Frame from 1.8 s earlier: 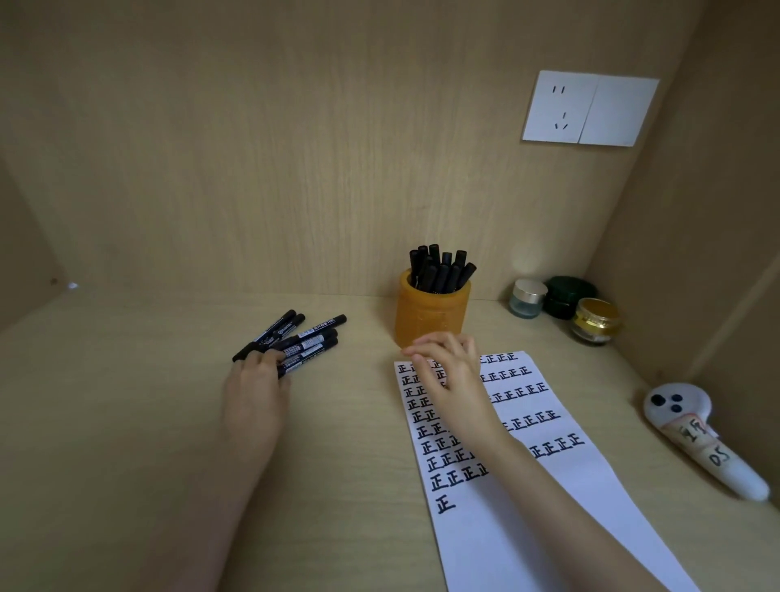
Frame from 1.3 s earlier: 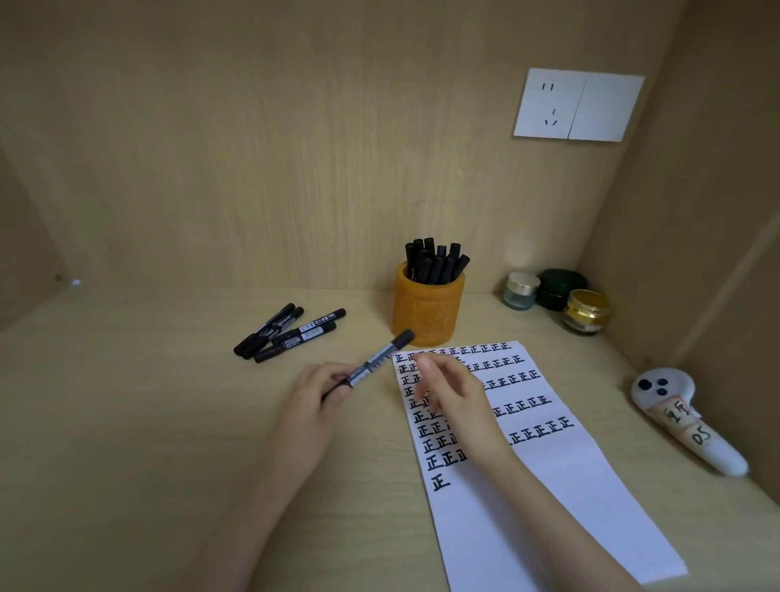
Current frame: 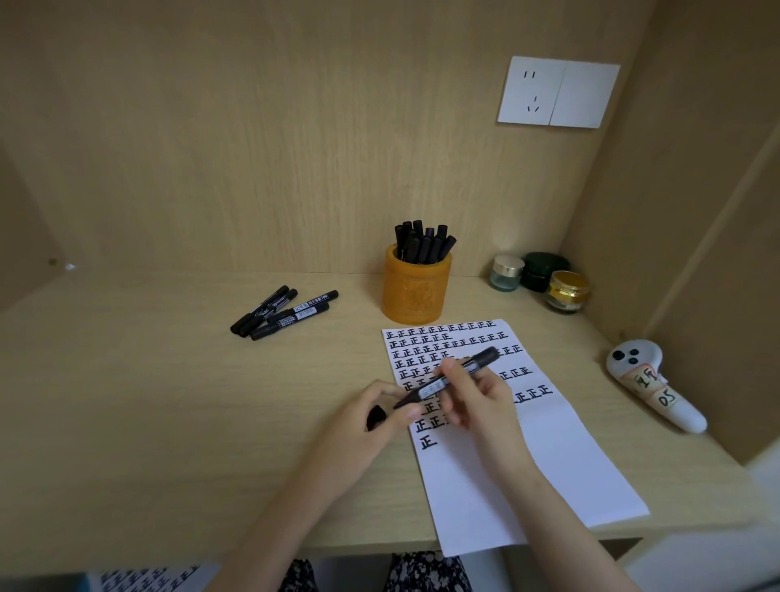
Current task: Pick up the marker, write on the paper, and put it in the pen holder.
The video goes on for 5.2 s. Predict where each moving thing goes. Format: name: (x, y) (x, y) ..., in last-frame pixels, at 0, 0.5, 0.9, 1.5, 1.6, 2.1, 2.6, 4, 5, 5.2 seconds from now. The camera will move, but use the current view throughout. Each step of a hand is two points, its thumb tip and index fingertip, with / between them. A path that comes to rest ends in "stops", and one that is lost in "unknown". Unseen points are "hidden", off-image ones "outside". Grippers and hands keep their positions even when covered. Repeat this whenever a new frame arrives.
black marker: (446, 380) (493, 398) (492, 407) (485, 410) (486, 410) (492, 409) (491, 410) (489, 411) (497, 408) (507, 405)
left hand: (420, 405)/(418, 399) (426, 447)/(420, 429) (432, 461)/(423, 430) stops
right hand: (442, 357)/(440, 387) (470, 372)/(453, 391) (453, 393)/(463, 420) (447, 398)/(456, 424) (448, 399)/(457, 424) (457, 399)/(462, 421) (456, 409)/(463, 427) (453, 409)/(462, 428) (463, 406)/(470, 425) (467, 389)/(479, 416)

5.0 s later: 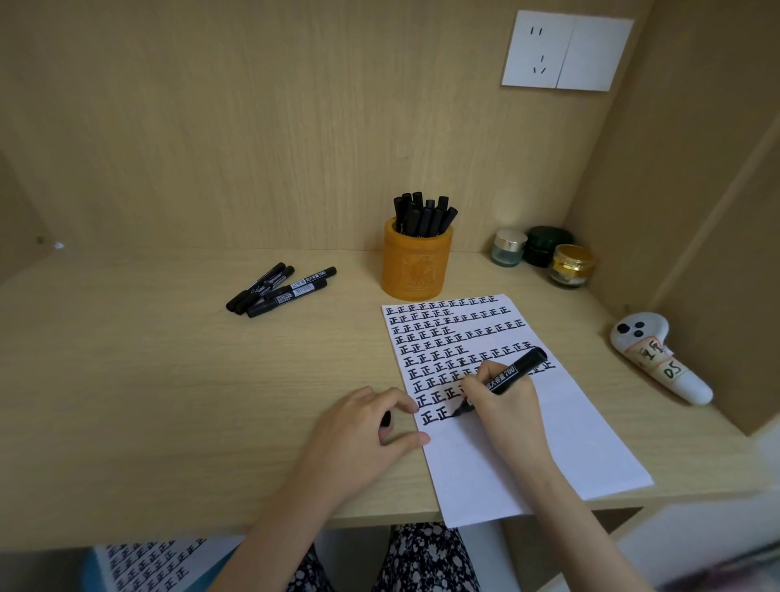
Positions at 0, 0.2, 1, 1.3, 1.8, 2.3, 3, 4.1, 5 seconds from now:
black marker: (501, 381) (511, 377) (475, 361) (455, 369) (448, 362) (412, 333) (417, 180) hidden hidden
black marker: (288, 298) (288, 298) (288, 298) (288, 298) (288, 298) (288, 298) (288, 298) (293, 290) (392, 311)
left hand: (434, 433)/(424, 404) (434, 432)/(425, 405) (418, 403)/(414, 380) (428, 404)/(415, 380) (426, 390)/(414, 380) (403, 321)/(397, 323) (374, 306)/(382, 306) (299, 303)/(304, 289) (361, 328)/(376, 323)
right hand: (465, 380)/(473, 398) (469, 363)/(482, 390) (452, 335)/(479, 375) (431, 347)/(464, 387) (424, 341)/(449, 375) (403, 346)/(401, 324) (423, 168)/(431, 126) (406, 237)/(400, 224) (397, 315)/(396, 313)

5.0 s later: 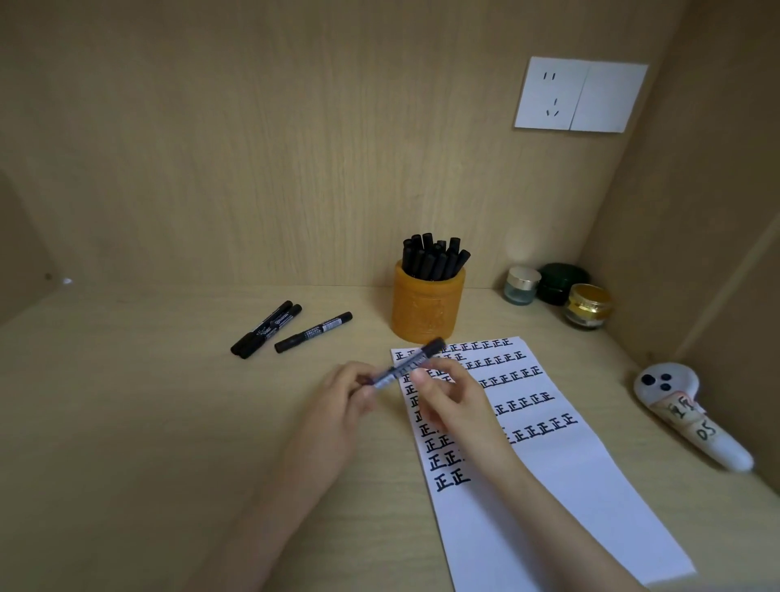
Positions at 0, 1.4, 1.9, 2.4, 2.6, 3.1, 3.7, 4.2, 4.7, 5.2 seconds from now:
black marker: (403, 366) (538, 427) (531, 437) (524, 439) (521, 440) (527, 437) (526, 441) (530, 438) (523, 440) (523, 441)
left hand: (370, 383)/(387, 379) (430, 473)/(433, 444) (440, 498)/(451, 474) stops
right hand: (409, 374)/(407, 367) (505, 400)/(504, 419) (489, 420)/(505, 452) (484, 425)/(498, 459) (479, 427)/(497, 459) (489, 425)/(505, 456) (490, 435)/(514, 458) (492, 430)/(511, 459) (485, 436)/(506, 462) (484, 437)/(508, 465)

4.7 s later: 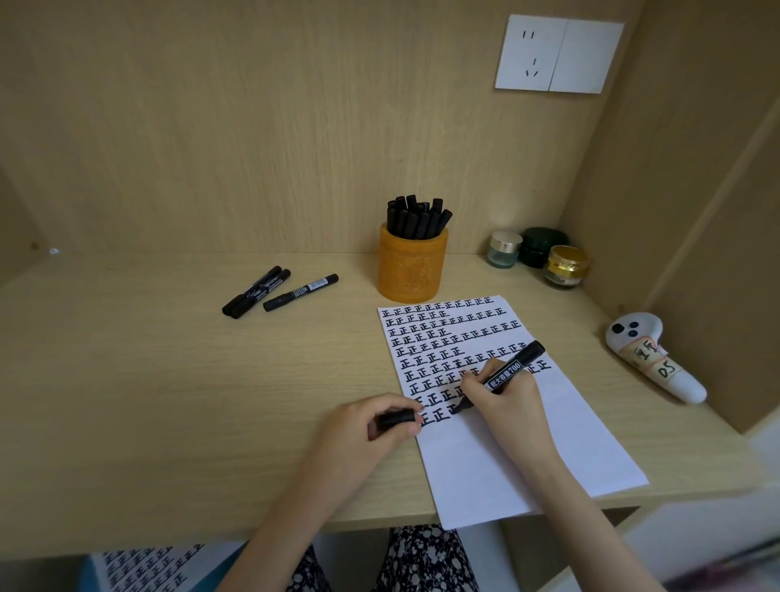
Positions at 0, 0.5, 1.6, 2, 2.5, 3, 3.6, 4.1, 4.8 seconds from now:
black marker: (498, 377) (498, 377) (518, 368) (479, 375) (439, 384) (429, 375) (409, 346) (431, 249) (426, 171)
left hand: (422, 426)/(431, 410) (422, 427)/(430, 411) (418, 418)/(426, 391) (414, 414)/(397, 396) (416, 414)/(394, 402) (407, 403)/(385, 400) (389, 342)/(384, 338) (389, 266)/(387, 262) (392, 243)/(390, 222)
right hand: (465, 378)/(483, 400) (464, 378)/(485, 401) (475, 351)/(483, 363) (450, 353)/(468, 380) (413, 364)/(435, 388) (397, 359)/(427, 387) (410, 339)/(412, 331) (421, 248)/(433, 233) (425, 169)/(436, 125)

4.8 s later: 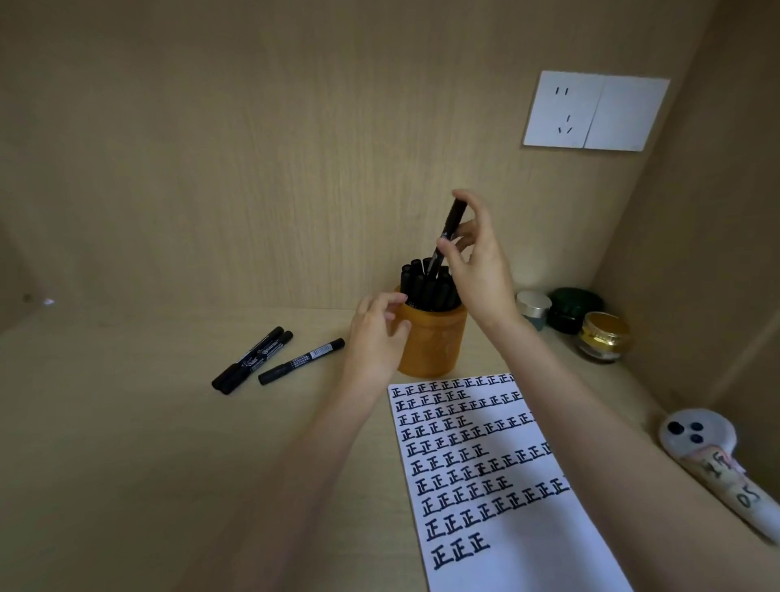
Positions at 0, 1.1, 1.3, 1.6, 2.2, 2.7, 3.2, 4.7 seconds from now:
black marker: (302, 361) (302, 361) (310, 373) (363, 377) (433, 463) (496, 454) (571, 499) (557, 503)
left hand: (405, 316)/(404, 291) (299, 367)/(298, 342) (304, 379)/(303, 365) (351, 386)/(364, 376) (427, 472)/(434, 512) (405, 477)/(428, 485) (430, 550)/(428, 521) (433, 551)/(440, 525)
right hand: (445, 237)/(459, 190) (440, 332)/(426, 321) (439, 355)/(424, 349) (418, 390)/(410, 385) (426, 435)/(434, 463) (491, 422)/(508, 463) (508, 471)/(533, 505) (509, 481)/(523, 521)

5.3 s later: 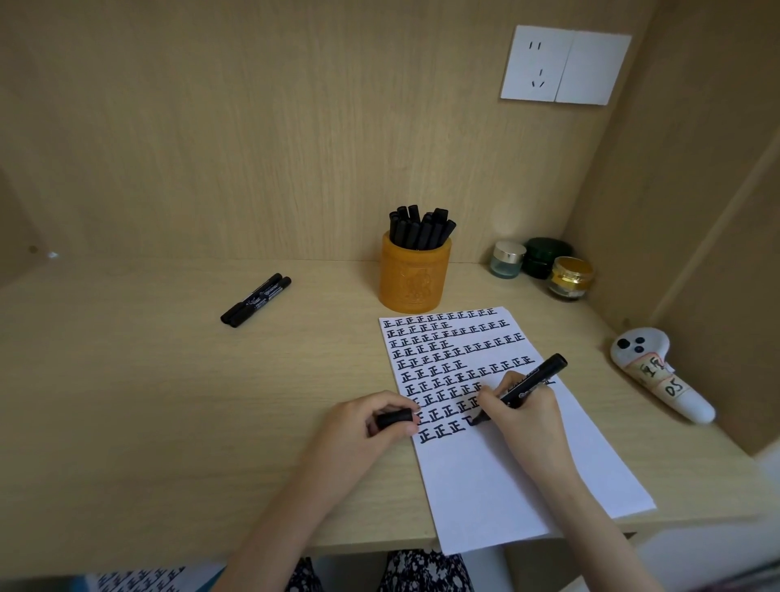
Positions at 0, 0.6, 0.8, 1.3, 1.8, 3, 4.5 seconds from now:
black marker: (519, 389) (521, 389) (517, 390) (518, 390) (517, 391) (540, 381) (442, 370)
left hand: (418, 428)/(425, 410) (418, 429)/(424, 410) (418, 428)/(425, 411) (418, 428)/(423, 410) (418, 428)/(423, 409) (416, 417)/(424, 396) (420, 397)/(416, 384)
right hand: (481, 389)/(506, 413) (486, 383)/(502, 409) (479, 382)/(493, 410) (479, 390)/(500, 413) (477, 389)/(502, 415) (502, 354)/(503, 384) (409, 354)/(439, 390)

